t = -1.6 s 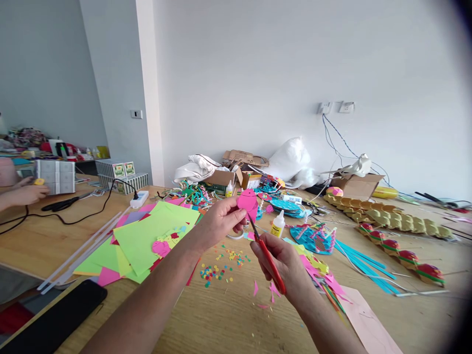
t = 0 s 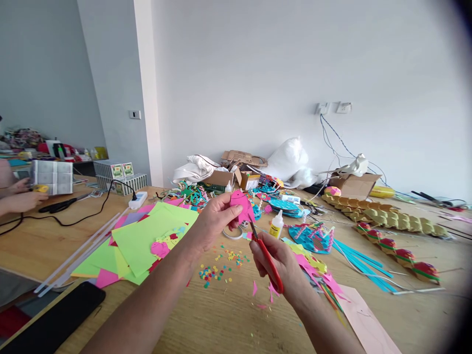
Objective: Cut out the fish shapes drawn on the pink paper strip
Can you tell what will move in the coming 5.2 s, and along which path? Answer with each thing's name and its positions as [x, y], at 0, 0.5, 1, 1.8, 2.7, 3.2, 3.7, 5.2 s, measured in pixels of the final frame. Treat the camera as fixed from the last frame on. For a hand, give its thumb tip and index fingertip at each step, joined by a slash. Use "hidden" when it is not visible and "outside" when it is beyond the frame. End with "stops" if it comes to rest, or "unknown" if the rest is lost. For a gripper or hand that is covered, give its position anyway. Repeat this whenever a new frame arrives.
pink paper fish cutout: [241, 205] [249, 211] [251, 214] [251, 215] [250, 215] [251, 215] [250, 216] [245, 217]
left hand: [245, 207]/[243, 213] [256, 217]/[251, 219] [259, 219]/[256, 225] [259, 218]/[259, 227] [257, 217]/[256, 229] [259, 216]/[258, 228] [257, 218]/[253, 231] [249, 219]/[245, 228]
right hand: [245, 241]/[256, 257] [255, 238]/[256, 259] [257, 238]/[254, 257] [256, 237]/[253, 253] [256, 240]/[255, 257] [256, 239]/[257, 257] [256, 239]/[255, 257] [249, 242]/[257, 260]

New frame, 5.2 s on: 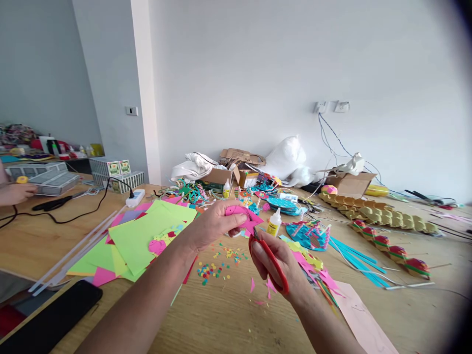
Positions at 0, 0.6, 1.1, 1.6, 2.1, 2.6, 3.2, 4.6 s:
pink paper fish cutout: [243, 215] [241, 216] [241, 216] [248, 220] [248, 223] [247, 225] [253, 224] [253, 225]

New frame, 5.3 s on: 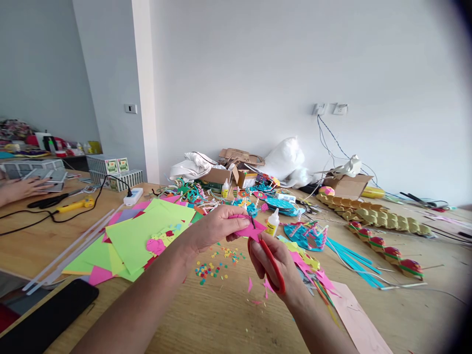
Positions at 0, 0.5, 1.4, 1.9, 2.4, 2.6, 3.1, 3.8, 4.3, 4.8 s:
red-handled scissors: [265, 255] [264, 254] [265, 256] [263, 257] [261, 256] [265, 253] [275, 235] [285, 267] [274, 286] [263, 306]
pink paper fish cutout: [250, 228] [244, 230] [243, 233] [239, 234] [237, 236] [240, 232] [246, 232] [258, 258] [244, 236] [171, 230]
left hand: [252, 222]/[245, 233] [249, 223]/[239, 234] [248, 225]/[234, 233] [245, 226]/[233, 236] [243, 228]/[228, 237] [245, 225]/[235, 235] [252, 238]/[251, 242] [259, 250]/[250, 258] [245, 228]/[236, 232] [173, 227]/[168, 230]
right hand: [248, 238]/[257, 258] [245, 240]/[255, 259] [243, 241]/[253, 260] [240, 243]/[251, 260] [239, 245]/[251, 261] [251, 240]/[257, 264] [255, 238]/[259, 230] [262, 271]/[271, 266] [253, 282]/[263, 287] [249, 294]/[256, 306]

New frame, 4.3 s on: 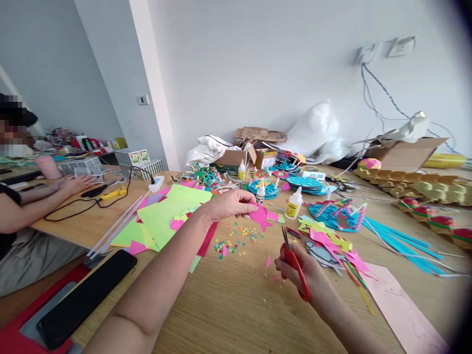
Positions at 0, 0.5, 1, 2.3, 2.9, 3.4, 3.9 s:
red-handled scissors: [294, 264] [282, 281] [281, 282] [278, 334] stops
pink paper fish cutout: [260, 215] [190, 212] [181, 225] stops
left hand: [261, 208]/[252, 212] [191, 209]/[187, 212] [186, 217]/[185, 213] [269, 263]/[269, 265] [265, 257]/[268, 262] [261, 253]/[267, 256] [261, 254]/[267, 256]
right hand: [271, 259]/[282, 264] [268, 269]/[275, 280] [267, 272]/[275, 283] [291, 312]/[286, 314] [293, 261]/[288, 265] [287, 275]/[283, 277] [288, 262]/[287, 271]

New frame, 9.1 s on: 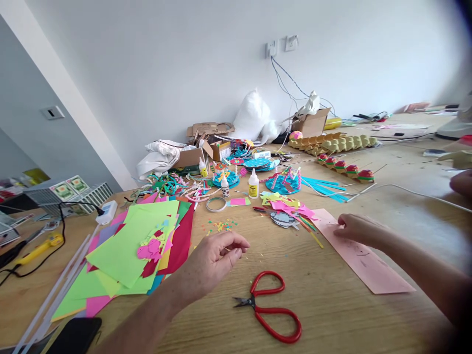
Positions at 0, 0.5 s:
left hand: [242, 251]/[249, 253] [252, 264]/[260, 266]
right hand: [339, 228]/[341, 230] [315, 211]/[314, 208]

